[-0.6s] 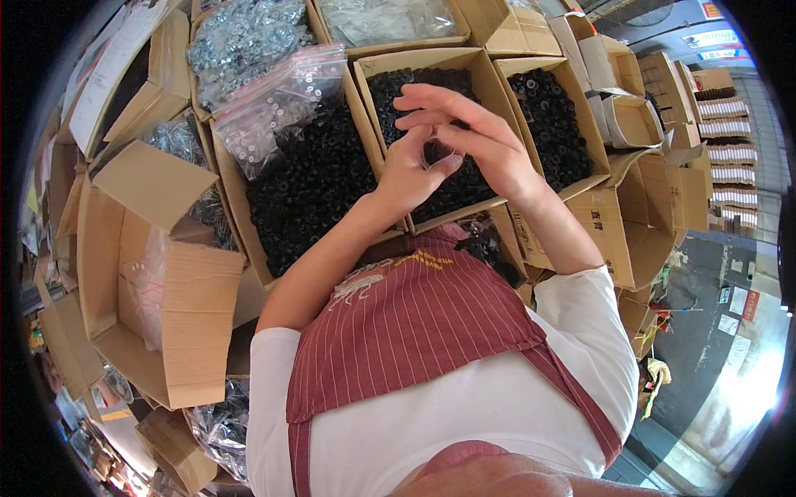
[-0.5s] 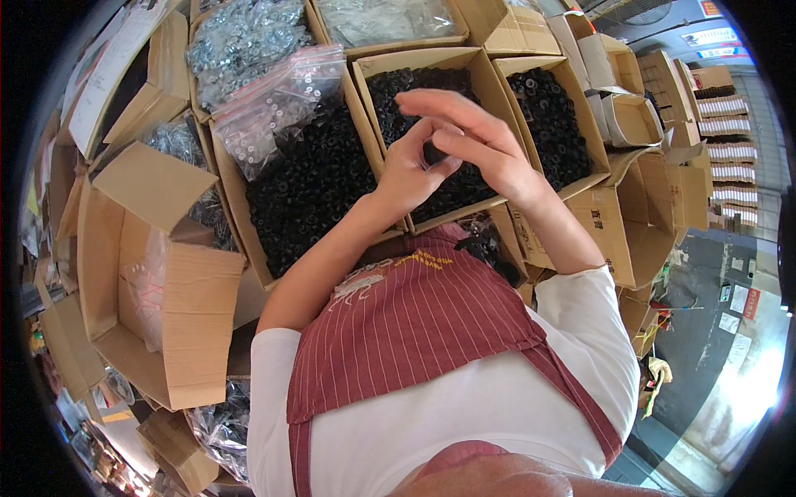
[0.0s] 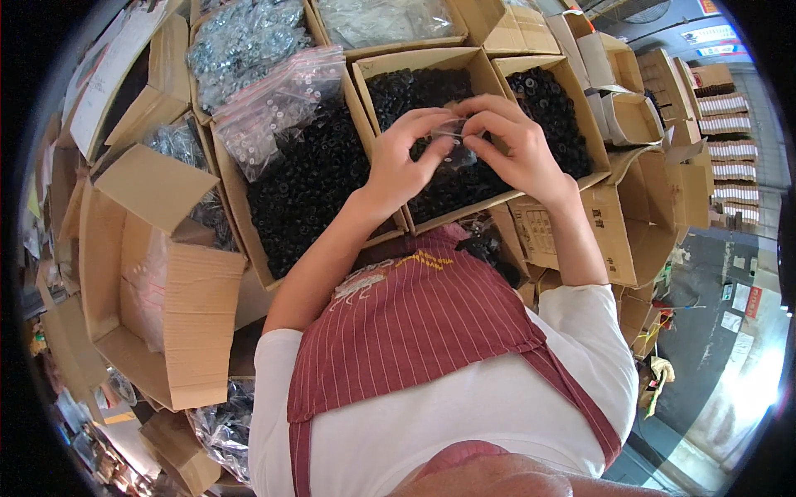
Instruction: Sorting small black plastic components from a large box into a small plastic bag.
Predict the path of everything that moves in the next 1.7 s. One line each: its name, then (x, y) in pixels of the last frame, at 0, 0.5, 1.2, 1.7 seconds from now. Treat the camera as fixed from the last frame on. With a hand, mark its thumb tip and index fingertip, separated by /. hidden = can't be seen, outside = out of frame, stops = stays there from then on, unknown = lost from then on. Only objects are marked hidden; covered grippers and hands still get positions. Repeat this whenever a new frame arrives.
small clear zip bag of black components: (455, 149) (455, 155) (455, 169) (541, 244)
left hand: (450, 142)/(454, 117) (440, 142)/(438, 138) (435, 133)/(435, 132) (411, 116)/(415, 117)
right hand: (473, 141)/(476, 135) (458, 145)/(459, 128) (484, 167)/(492, 167) (616, 386)/(623, 345)

